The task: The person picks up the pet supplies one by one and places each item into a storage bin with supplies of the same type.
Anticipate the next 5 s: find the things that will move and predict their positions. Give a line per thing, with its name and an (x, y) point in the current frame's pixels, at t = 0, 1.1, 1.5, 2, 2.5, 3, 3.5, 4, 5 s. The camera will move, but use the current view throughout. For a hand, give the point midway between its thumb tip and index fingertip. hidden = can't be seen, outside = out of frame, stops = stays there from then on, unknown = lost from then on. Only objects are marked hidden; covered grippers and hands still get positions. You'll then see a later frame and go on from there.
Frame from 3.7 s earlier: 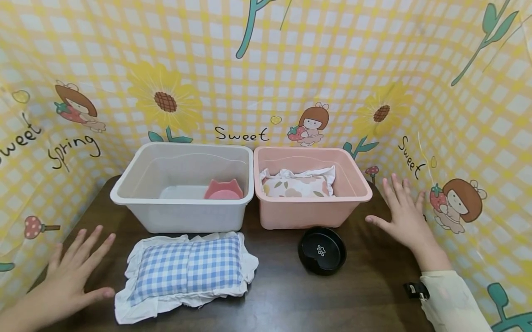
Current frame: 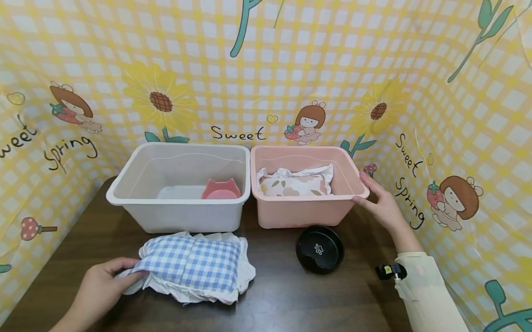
blue gingham pillow: (187, 264) (189, 258) (195, 251) (197, 242) (191, 227) (194, 210) (199, 190) (209, 174) (240, 152)
left hand: (141, 267) (132, 257) (137, 247) (135, 238) (126, 222) (129, 200) (135, 180) (146, 161) (187, 132)

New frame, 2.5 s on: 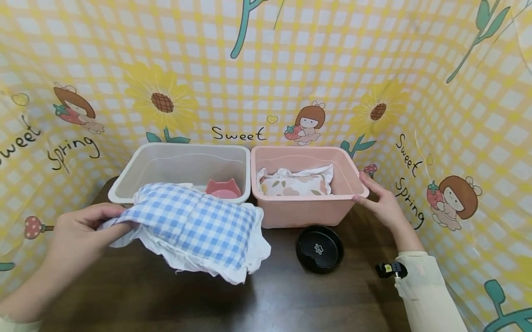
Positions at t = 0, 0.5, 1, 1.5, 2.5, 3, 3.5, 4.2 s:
blue gingham pillow: (191, 226) (195, 209) (199, 189) (209, 174) (240, 152) (259, 144) (279, 147) (300, 152)
left hand: (128, 220) (131, 199) (136, 179) (148, 161) (187, 133) (211, 124) (238, 124) (265, 131)

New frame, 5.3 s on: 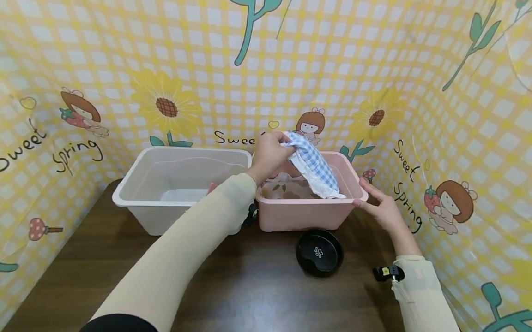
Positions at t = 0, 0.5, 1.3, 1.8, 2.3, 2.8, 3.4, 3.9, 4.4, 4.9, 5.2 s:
blue gingham pillow: (310, 164) (312, 168) (305, 175) (299, 179) (296, 187) stops
left hand: (284, 148) (289, 153) (282, 165) (275, 174) (276, 175) (278, 179) (287, 197) (286, 215) (287, 229) (289, 235) (291, 235)

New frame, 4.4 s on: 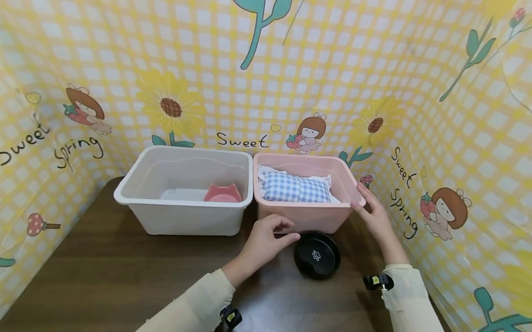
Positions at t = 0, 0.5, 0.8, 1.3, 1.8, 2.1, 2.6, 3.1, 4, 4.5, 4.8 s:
black paw-print pet bowl: (317, 255) (317, 255) (317, 255) (317, 255) (316, 254) (315, 255) (311, 263) (305, 266) (292, 263) (280, 263) (275, 259)
left hand: (288, 230) (289, 237) (291, 237) (293, 240) (293, 239) (292, 238) (292, 238) (290, 240) (279, 235) (268, 233) (263, 229)

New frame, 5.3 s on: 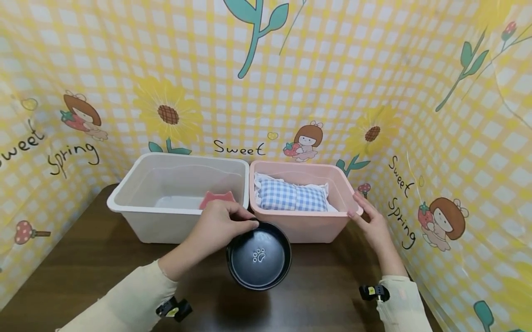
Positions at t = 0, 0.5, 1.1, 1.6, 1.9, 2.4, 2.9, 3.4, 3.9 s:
black paw-print pet bowl: (258, 255) (242, 236) (212, 207) (184, 187) (174, 182) (167, 182) (163, 192) (162, 200) (165, 202)
left hand: (248, 221) (233, 204) (202, 175) (173, 160) (163, 156) (158, 158) (159, 171) (161, 181) (164, 187)

